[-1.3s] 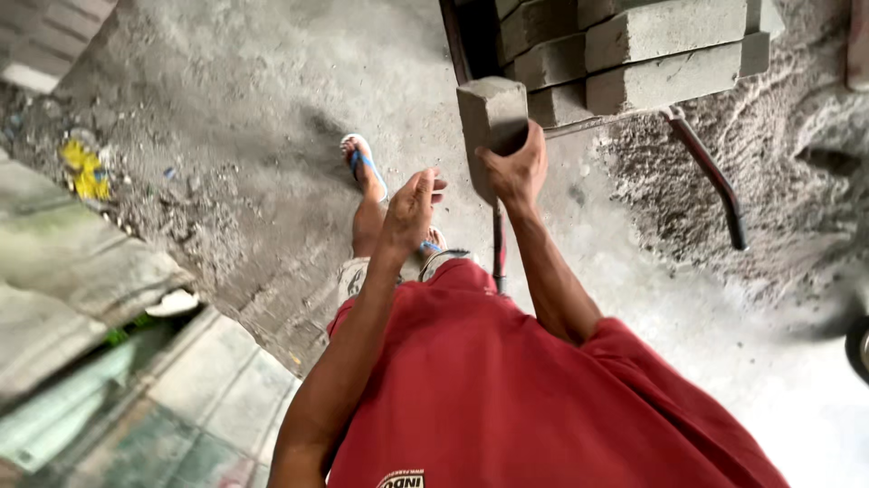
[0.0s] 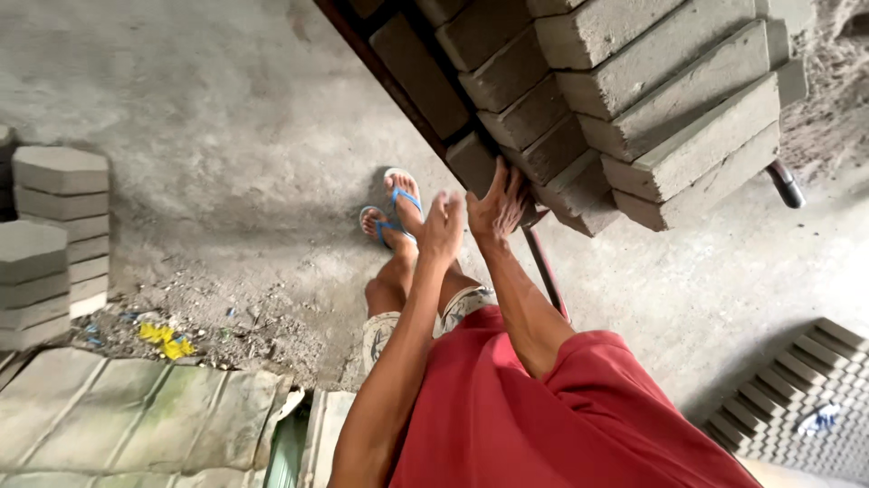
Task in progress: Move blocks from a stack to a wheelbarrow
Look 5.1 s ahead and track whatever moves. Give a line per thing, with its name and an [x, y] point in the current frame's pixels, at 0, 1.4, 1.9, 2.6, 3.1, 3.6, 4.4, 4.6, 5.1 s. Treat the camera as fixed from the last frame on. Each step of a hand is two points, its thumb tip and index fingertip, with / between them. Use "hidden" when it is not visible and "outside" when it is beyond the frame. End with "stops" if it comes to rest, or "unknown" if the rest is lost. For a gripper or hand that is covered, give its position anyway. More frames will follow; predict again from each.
left hand: [456, 196]/[448, 196] [483, 337]/[492, 315] [623, 412]/[616, 392] outside outside/[821, 473] outside outside outside outside
right hand: [472, 194]/[501, 157] [551, 386]/[554, 362] [626, 439]/[625, 424] outside/[692, 474] outside/[836, 480] outside outside outside outside

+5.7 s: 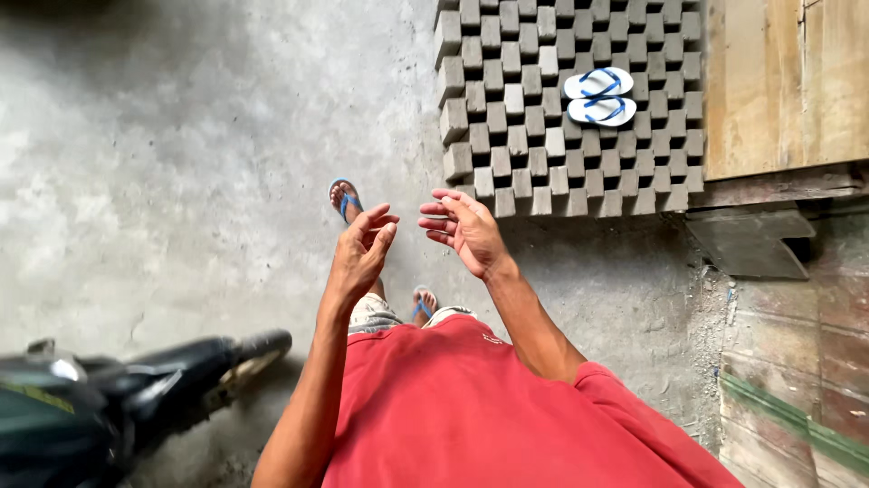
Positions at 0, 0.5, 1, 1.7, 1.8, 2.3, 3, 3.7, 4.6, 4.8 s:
left hand: [394, 227]/[390, 206] outside outside outside outside outside outside outside outside outside
right hand: [444, 199]/[435, 193] outside outside outside outside outside outside outside outside outside

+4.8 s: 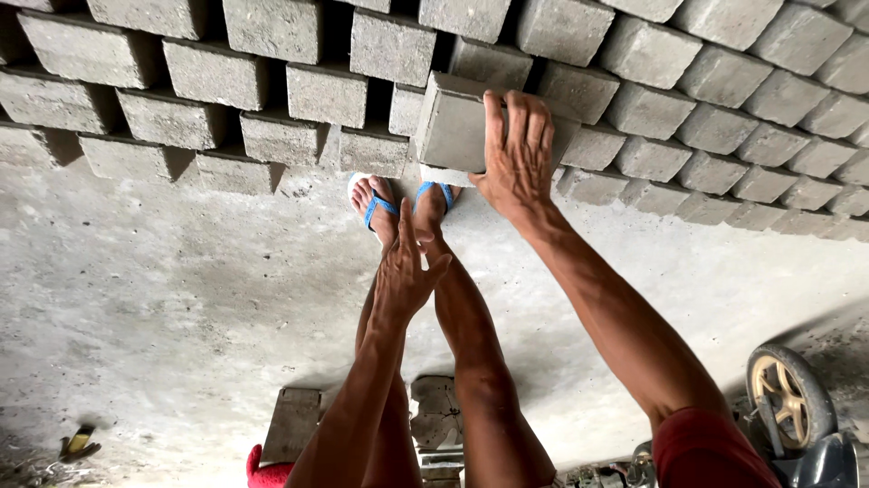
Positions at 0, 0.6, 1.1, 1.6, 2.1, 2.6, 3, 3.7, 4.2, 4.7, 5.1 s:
gray concrete paving block: [489, 131] [503, 108] stops
gray concrete paving block: [238, 172] [238, 172] [238, 172] [237, 180] [332, 360] [501, 190] [509, 160] [511, 157] [516, 145] stops
left hand: [447, 261]/[403, 200] [355, 270]/[288, 218] [279, 192]/[175, 164] [256, 188]/[175, 142] [322, 443]/[278, 316] [462, 258]/[395, 171] [467, 212]/[420, 146] [467, 209]/[413, 143] [250, 262]/[183, 229] [158, 188]/[23, 142] [182, 176]/[44, 122]
right hand: [479, 171]/[488, 92] [363, 261]/[341, 225] [265, 231]/[225, 197] [304, 235]/[277, 202] [374, 393]/[295, 312] [491, 244]/[512, 152] [490, 208]/[498, 119] [490, 204]/[499, 117] [240, 302]/[186, 265] [111, 216]/[56, 179] [168, 213]/[130, 180]

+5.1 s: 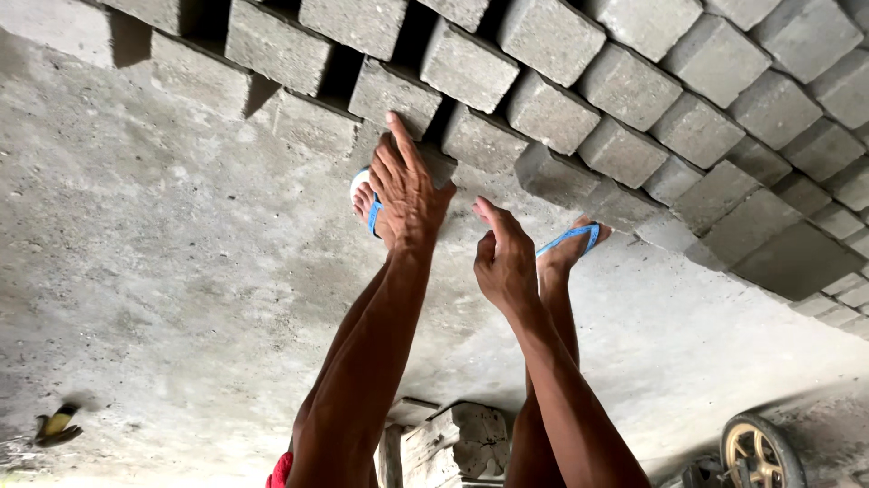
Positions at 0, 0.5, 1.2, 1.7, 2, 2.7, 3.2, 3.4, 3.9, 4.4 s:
gray concrete paving block: [410, 157] [565, 347] outside [843, 294] [825, 285] stops
gray concrete paving block: hidden hidden hidden hidden hidden [320, 132] [320, 132] [320, 132] [332, 143] outside
left hand: [449, 189]/[388, 119] [564, 423]/[567, 318] outside [832, 337]/[824, 258] [814, 328]/[813, 254] [543, 343]/[530, 315] [364, 185]/[266, 119] [380, 161]/[272, 79] [361, 178]/[278, 94] outside
right hand: [493, 234]/[477, 197] [595, 394]/[603, 309] [831, 371]/outside [800, 330]/outside [795, 323]/outside [591, 364]/[598, 329] [372, 210]/[347, 177] [381, 191]/[353, 156] [436, 232]/[416, 199] outside/[699, 468]

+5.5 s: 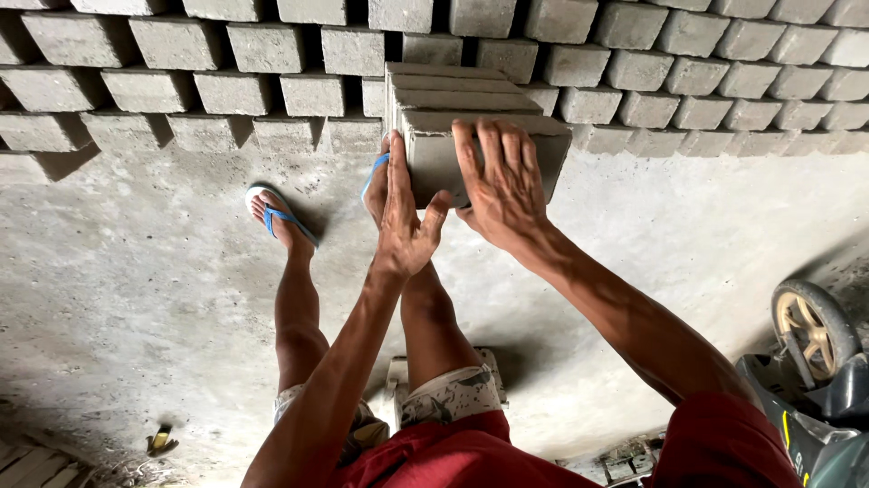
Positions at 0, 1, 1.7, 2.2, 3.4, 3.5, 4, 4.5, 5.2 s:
gray concrete paving block: [482, 160] [455, 168] stops
gray concrete paving block: hidden [29, 139] [29, 139] [29, 139] [42, 180] [48, 181] outside outside outside
left hand: [448, 193]/[395, 134] outside/[405, 439] outside outside [83, 165]/outside [81, 171]/outside outside outside outside
right hand: [473, 199]/[457, 124] [410, 456]/[381, 363] outside outside [6, 215]/[45, 210] outside/[40, 211] outside outside outside

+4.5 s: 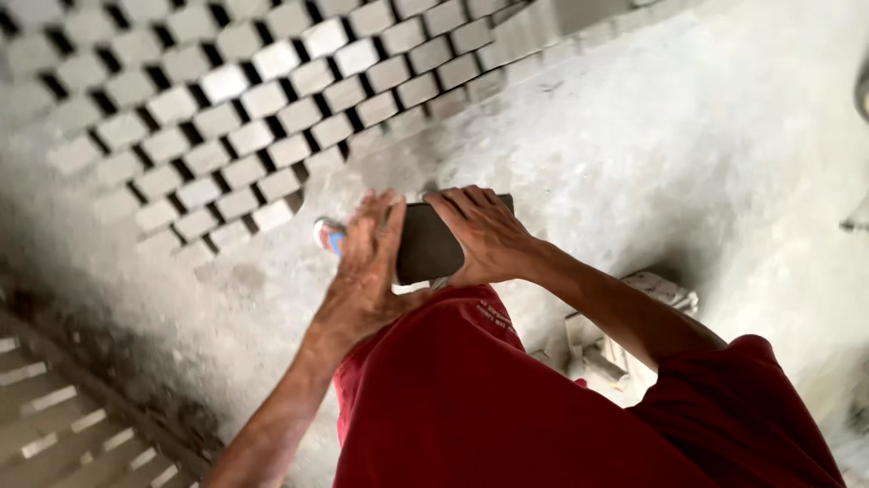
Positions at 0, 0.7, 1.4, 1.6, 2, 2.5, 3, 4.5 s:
gray concrete paving block: [448, 240] [741, 186] outside outside outside outside outside hidden
left hand: [431, 295]/[405, 198] [713, 206]/[804, 137] outside outside outside outside outside outside
right hand: [451, 281]/[421, 197] [754, 205]/[762, 163] outside outside outside outside outside outside

